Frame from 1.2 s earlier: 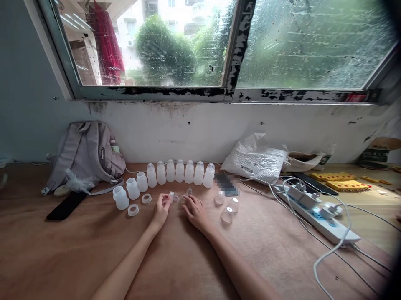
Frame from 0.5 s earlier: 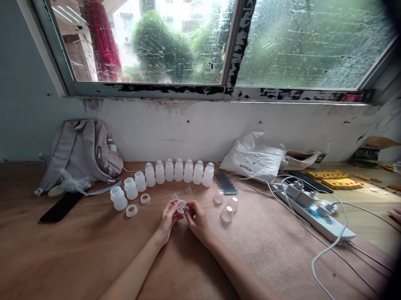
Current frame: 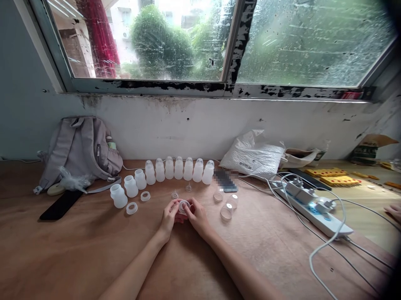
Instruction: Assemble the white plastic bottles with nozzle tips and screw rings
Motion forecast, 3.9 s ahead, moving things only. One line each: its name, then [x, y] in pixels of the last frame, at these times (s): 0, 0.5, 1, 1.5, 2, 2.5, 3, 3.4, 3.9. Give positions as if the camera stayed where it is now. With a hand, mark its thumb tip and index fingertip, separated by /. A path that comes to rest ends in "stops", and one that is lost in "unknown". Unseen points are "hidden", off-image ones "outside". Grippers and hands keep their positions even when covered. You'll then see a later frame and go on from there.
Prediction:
white plastic bottle: [140, 179] [140, 179] [140, 179] [140, 179] [140, 179] [140, 179] [140, 177] [156, 187] [174, 206]
white screw ring: [183, 207] [185, 207] [186, 209] [186, 209] [177, 205] [177, 206] [181, 204] [182, 200] [185, 196]
clear nozzle tip: [184, 208] [185, 207] [187, 209] [187, 209] [180, 205] [181, 206] [186, 204] [187, 201] [189, 199]
left hand: [179, 203]/[183, 202] [185, 209]/[186, 204] [187, 213]/[187, 205] [189, 214]/[189, 208] [176, 201]/[180, 200] [177, 204]/[179, 204] [147, 180]/[141, 173] [154, 189]/[153, 186] [181, 212]/[173, 196]
right hand: [185, 205]/[185, 207] [187, 207]/[190, 209] [188, 207]/[191, 209] [190, 210]/[190, 206] [184, 206]/[182, 202] [184, 205]/[186, 211] [188, 199]/[190, 208] [190, 199]/[190, 205] [193, 198]/[193, 198]

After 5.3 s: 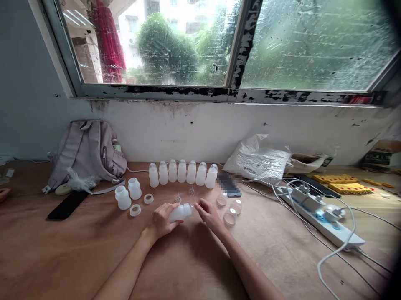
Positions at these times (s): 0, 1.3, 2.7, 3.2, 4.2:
white plastic bottle: [178, 214] [190, 226] [182, 216] [183, 216] [184, 213]
white screw ring: [187, 210] [196, 210] [190, 209] [192, 211] [185, 204]
clear nozzle tip: [192, 208] [200, 206] [193, 205] [195, 208] [186, 199]
clear dome cap: [230, 217] [230, 217] [193, 205] [194, 209] [186, 200]
left hand: [181, 221]/[181, 205] [199, 231]/[196, 219] [186, 224]/[183, 209] [188, 224]/[184, 211] [186, 220]/[185, 208]

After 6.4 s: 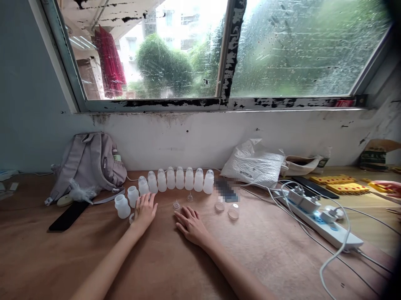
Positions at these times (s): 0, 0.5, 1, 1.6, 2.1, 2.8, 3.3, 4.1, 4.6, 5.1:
white screw ring: [158, 206] [168, 206] [174, 208] [176, 215] [177, 214] [178, 212] [179, 212] [183, 212] [173, 212] [172, 213]
clear nozzle tip: [176, 205] [178, 212] [181, 215] [178, 216] [177, 215] [179, 214] [180, 214] [183, 213] [177, 213] [176, 214]
left hand: [155, 202]/[156, 194] [170, 207]/[169, 198] [177, 211]/[175, 202] [180, 219]/[180, 211] [180, 218]/[181, 209] [176, 210]/[177, 211] [177, 210]/[179, 210] [179, 216]/[184, 207] [169, 211]/[175, 206] [176, 211]/[175, 209]
right hand: [178, 223]/[175, 212] [178, 214]/[177, 216] [186, 206]/[184, 214] [179, 214]/[177, 210] [180, 210]/[180, 211] [180, 210]/[179, 211] [180, 210]/[182, 212] [184, 212]/[186, 212] [180, 210]/[178, 206] [178, 211]/[180, 219]

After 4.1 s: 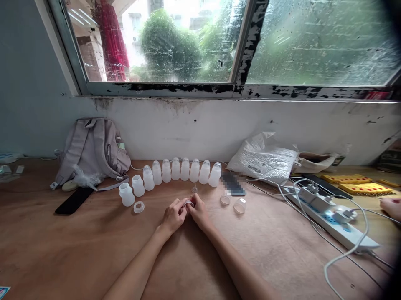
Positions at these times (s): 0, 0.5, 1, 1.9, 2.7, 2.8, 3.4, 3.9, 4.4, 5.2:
white plastic bottle: [138, 186] [138, 186] [138, 186] [138, 186] [157, 195] [169, 202] [177, 200] [177, 201] [179, 204] [184, 208]
white screw ring: [188, 203] [178, 203] [177, 204] [179, 198] [183, 195] [183, 194] [188, 196] [186, 201] [188, 200] [192, 199]
clear nozzle tip: [189, 204] [183, 204] [182, 205] [183, 201] [186, 198] [187, 197] [194, 196] [191, 201] [193, 199] [195, 196]
left hand: [184, 208]/[189, 199] [174, 201]/[180, 198] [181, 202]/[180, 201] [169, 193]/[164, 184] [156, 191]/[157, 188] [167, 196]/[169, 193] [172, 205]/[176, 194] [171, 205]/[178, 195] [178, 209]/[181, 196] [191, 214]/[189, 204]
right hand: [189, 203]/[191, 203] [186, 201]/[184, 197] [184, 203]/[185, 210] [184, 202]/[183, 208] [187, 199]/[187, 203] [189, 198]/[188, 201] [196, 197]/[194, 196] [194, 197]/[197, 208] [195, 196]/[197, 200] [193, 197]/[190, 195]

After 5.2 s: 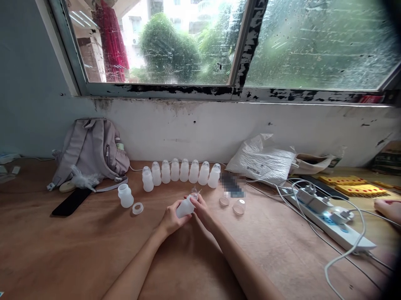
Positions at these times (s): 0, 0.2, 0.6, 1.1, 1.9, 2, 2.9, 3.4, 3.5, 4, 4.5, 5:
white plastic bottle: [184, 209] [187, 217] [188, 219] [186, 207] [181, 205] [181, 205] [185, 212] [184, 212] [184, 210] [180, 204] [168, 212] [143, 193]
white screw ring: [191, 201] [193, 203] [194, 205] [192, 198] [186, 196] [187, 197] [194, 202] [191, 202] [192, 201] [179, 194] [167, 199] [141, 183]
clear nozzle tip: [195, 197] [195, 197] [195, 195] [194, 193] [188, 191] [191, 192] [197, 196] [195, 198] [194, 197] [179, 188] hidden hidden
clear dome cap: [224, 201] [224, 201] [224, 201] [224, 201] [209, 194] [206, 191] [197, 197] [194, 199] [194, 197] [179, 189] [167, 195] [140, 178]
left hand: [190, 215]/[189, 205] [194, 216]/[194, 210] [192, 212]/[197, 217] [192, 213]/[189, 203] [186, 209]/[182, 201] [187, 210]/[183, 201] [191, 217]/[189, 205] [191, 216]/[187, 206] [191, 215]/[187, 205] [181, 214]/[177, 204] [174, 203]/[178, 193] [147, 183]/[143, 176]
right hand: [192, 198]/[190, 197] [191, 198]/[187, 199] [193, 198]/[189, 200] [193, 197]/[191, 193] [212, 191]/[212, 187] [212, 189]/[213, 186] [202, 193]/[200, 190] [197, 194]/[196, 194] [197, 195]/[195, 192] [181, 210]/[181, 195] [180, 219]/[175, 213] [180, 219]/[175, 214]

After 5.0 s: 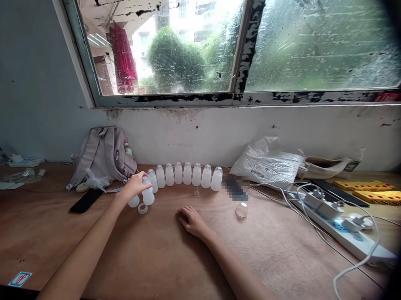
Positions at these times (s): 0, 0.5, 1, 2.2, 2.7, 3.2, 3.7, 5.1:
white screw ring: [143, 208] [143, 208] hidden [171, 198] [185, 203] [187, 203] [191, 210] [187, 208]
clear nozzle tip: [197, 193] [197, 193] [197, 193] [197, 193] [188, 207] [188, 205] [192, 211] [189, 209]
left hand: [152, 184]/[149, 177] [147, 181]/[144, 176] [154, 204]/[156, 197] [176, 199]/[174, 192] [190, 207]/[188, 197] [184, 198]/[184, 200] [188, 201]/[191, 203] [185, 199]/[190, 206]
right hand: [182, 219]/[177, 214] [182, 219]/[177, 215] [190, 205]/[190, 197] [198, 203]/[196, 197] [199, 204]/[195, 198] [194, 207]/[192, 200] [192, 207]/[195, 208] [190, 208]/[192, 215]

